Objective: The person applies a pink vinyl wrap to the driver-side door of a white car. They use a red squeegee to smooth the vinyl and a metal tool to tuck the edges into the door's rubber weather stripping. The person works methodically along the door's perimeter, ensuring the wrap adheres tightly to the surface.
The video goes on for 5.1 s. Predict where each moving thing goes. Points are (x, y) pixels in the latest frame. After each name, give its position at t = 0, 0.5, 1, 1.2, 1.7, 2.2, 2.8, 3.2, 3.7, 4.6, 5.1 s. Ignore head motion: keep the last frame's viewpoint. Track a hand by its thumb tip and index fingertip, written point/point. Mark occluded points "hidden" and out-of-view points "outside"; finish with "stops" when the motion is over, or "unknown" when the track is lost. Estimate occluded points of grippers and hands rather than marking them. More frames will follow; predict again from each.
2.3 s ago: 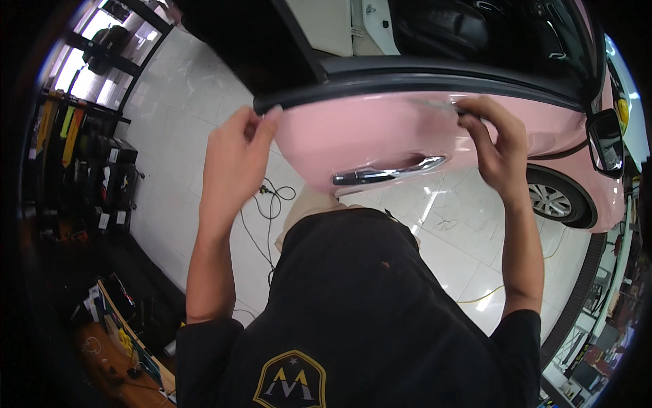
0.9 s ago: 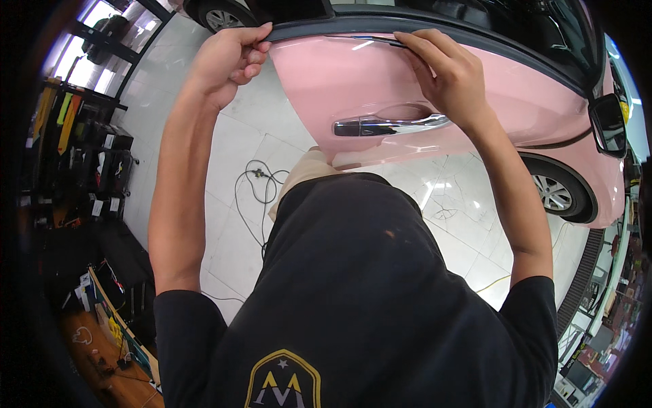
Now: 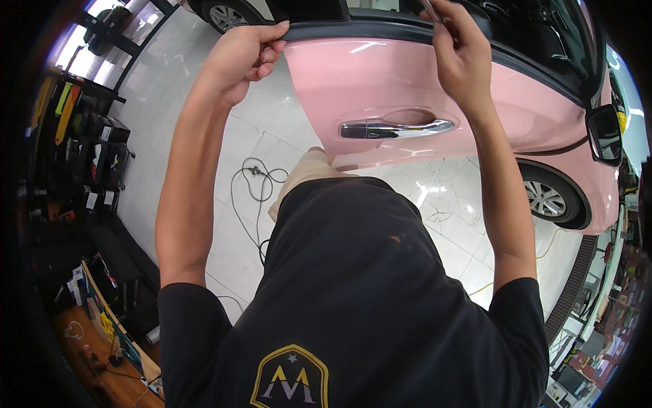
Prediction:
slim metal utility knife: (431, 11) outside (466, 27) (460, 59) (425, 80) (420, 88) (402, 78) (460, 68) (401, 73) (362, 70) (362, 78)
pink wrapped front car door: (433, 90) (458, 82) (455, 83) (450, 88) (469, 79) (470, 90) (474, 83) (492, 75) (479, 74) (484, 46) (487, 32)
left hand: (286, 23)/(277, 46) (295, 29)/(280, 60) (296, 29)/(281, 64) (293, 29)/(287, 59) (296, 40)/(276, 68) (276, 29)/(274, 60) (282, 37)/(271, 74) (283, 57)/(266, 93) (280, 58)/(269, 95) (293, 65)/(281, 73) (294, 67)/(283, 73)
right hand: (433, 13)/outside outside (465, 48)/(461, 35) (468, 75)/(463, 58) (429, 102)/(423, 87) (424, 105)/(420, 88) (405, 101)/(401, 85) (454, 87)/(451, 72) (395, 73)/(404, 50) (374, 63)/(380, 44) (379, 64)/(381, 47)

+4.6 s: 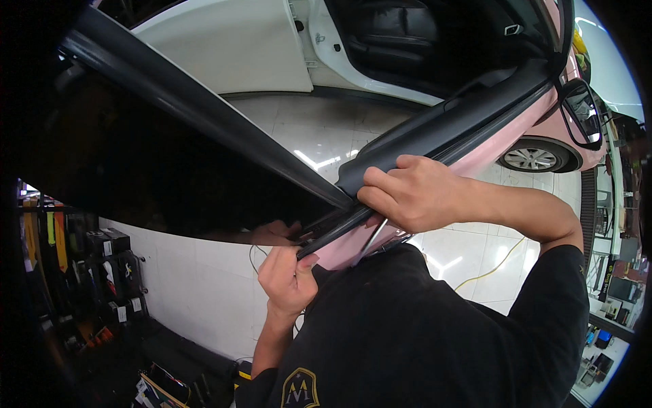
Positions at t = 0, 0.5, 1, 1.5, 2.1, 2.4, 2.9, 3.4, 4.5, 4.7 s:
slim metal utility knife: (375, 235) (378, 243) (377, 242) (380, 240) (393, 252) (385, 245) (456, 190) (487, 176) (433, 296) (440, 284)
pink wrapped front car door: (474, 161) (484, 147) (489, 142) (500, 137) (507, 144) (501, 140) (454, 154) (486, 151) (445, 172) (437, 169)
left hand: (313, 248)/(303, 250) (316, 251)/(305, 252) (310, 244)/(304, 245) (310, 240)/(308, 245) (324, 256)/(313, 259) (325, 261)/(311, 269) (292, 241)/(294, 266) (463, 239)/(451, 231) (400, 154)/(405, 135) (394, 166)/(406, 144)
right hand: (380, 217)/(380, 197) (383, 215)/(381, 199) (380, 211)/(380, 197) (385, 208)/(376, 193) (378, 227)/(379, 211) (377, 231)/(375, 210) (453, 211)/(450, 196) (483, 180)/(479, 167) (425, 302)/(426, 298) (432, 292)/(432, 290)

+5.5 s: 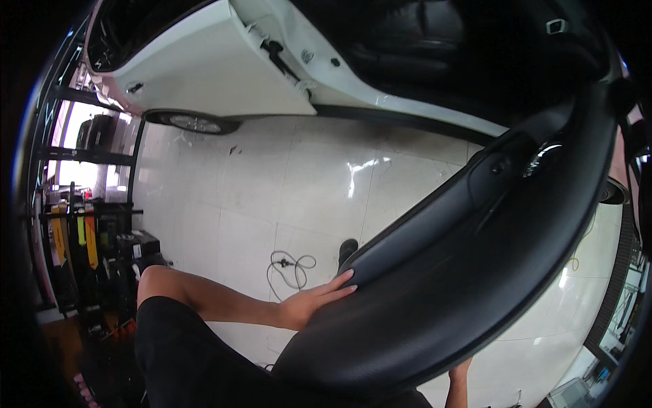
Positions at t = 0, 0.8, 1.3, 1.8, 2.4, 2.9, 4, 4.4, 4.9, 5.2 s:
slim metal utility knife: (461, 362) (470, 303) (626, 215) hidden hidden hidden (626, 154) (633, 196) (625, 175) (624, 155)
red plastic wedge squeegee: hidden hidden hidden hidden hidden hidden (629, 211) (620, 239) (631, 223) (634, 147)
pink wrapped front car door: (489, 260) (485, 218) (495, 168) (497, 201) (522, 182) (604, 189) (551, 169) (526, 116) outside outside
left hand: (333, 322)/(355, 287) (361, 225)/(373, 223) (456, 140)/(451, 150) (532, 119)/(495, 130) (514, 115)/(481, 131) (592, 105)/(575, 96) (525, 149)/(480, 197) (523, 118)/(489, 119) (620, 229)/(613, 225) (627, 141)/(620, 142)
right hand: (460, 339)/(459, 334) (463, 313)/(462, 308) (624, 211)/(621, 209) unknown

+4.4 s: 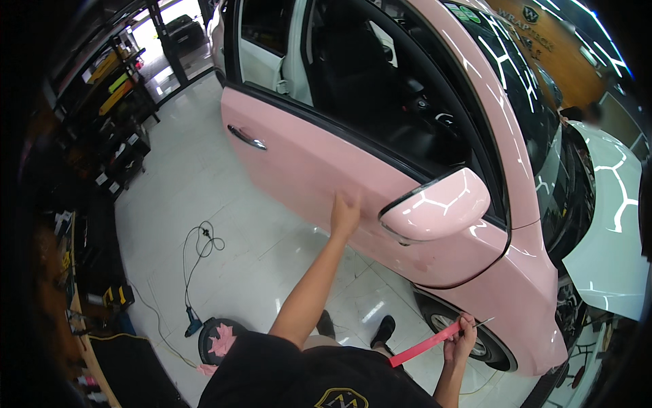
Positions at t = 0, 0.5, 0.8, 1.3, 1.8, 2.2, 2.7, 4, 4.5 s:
slim metal utility knife: (480, 323) (460, 288) (480, 278) (483, 284) (489, 273) (491, 280) (532, 291) (531, 272) (514, 268)
red plastic wedge squeegee: (426, 345) (426, 316) (473, 256) (485, 249) (496, 247) (494, 250) (528, 254) (514, 241) (509, 241)
pink wrapped front car door: (341, 184) (379, 113) stops
left hand: (362, 200)/(342, 192) (416, 323)/(416, 323) (469, 251)/(469, 258) (475, 251)/(473, 256) (486, 251)/(481, 258) (489, 239)/(484, 252) (509, 251)/(506, 264) (502, 236)/(500, 253) (491, 226)/(493, 246)
right hand: (464, 320)/(464, 318) (455, 297)/(456, 291) (475, 284)/(474, 274) (477, 291)/(477, 281) (487, 279)/(484, 270) (487, 278)/(489, 278) (523, 289)/(516, 288) (520, 272)/(514, 272) (506, 260)/(500, 261)

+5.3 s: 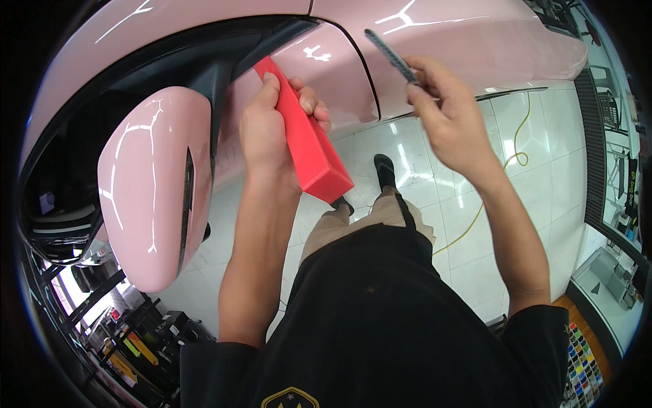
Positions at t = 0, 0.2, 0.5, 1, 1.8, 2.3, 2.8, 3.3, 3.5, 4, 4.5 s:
slim metal utility knife: (399, 63) (372, 64) (358, 59) (340, 39) (359, 35) (370, 33) (311, 227) (204, 241) (178, 233) (116, 244) (150, 212)
red plastic wedge squeegee: (303, 133) (302, 128) (297, 132) (302, 148) (303, 149) (303, 138) (265, 261) (201, 292) (177, 281) (125, 270) (83, 251)
left hand: (270, 78)/(297, 84) (271, 73)/(299, 82) (266, 78)/(293, 87) (268, 83)/(299, 90) (267, 76)/(293, 83) (270, 89)/(308, 103) (264, 247)/(270, 253) (196, 280)/(202, 283) (170, 269)/(175, 268) (119, 261)/(122, 259) (70, 254)/(78, 245)
right hand: (414, 88)/(401, 68) (375, 80)/(371, 73) (384, 86)/(368, 59) (375, 34)/(375, 27) (348, 25)/(358, 17) (411, 45)/(388, 29) (319, 234)/(313, 224) (209, 248)/(204, 239) (183, 237)/(177, 232) (119, 245)/(114, 243) (151, 220)/(152, 209)

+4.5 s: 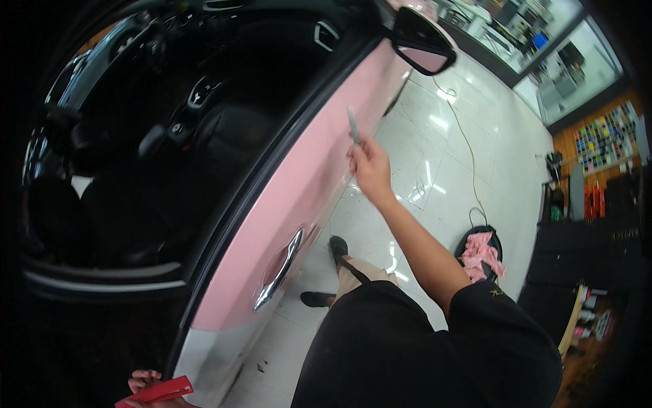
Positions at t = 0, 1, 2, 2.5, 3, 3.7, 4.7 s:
slim metal utility knife: (354, 131) (372, 69) (368, 62) (366, 65) (363, 72) (355, 82) (341, 100)
red plastic wedge squeegee: (157, 393) hidden hidden hidden hidden hidden (178, 369)
right hand: (354, 147)/(349, 138) (372, 65)/(370, 68) (370, 59)/(365, 60) (368, 62)/(363, 63) (365, 67)/(359, 68) (357, 77)/(353, 79) (342, 95)/(337, 97)

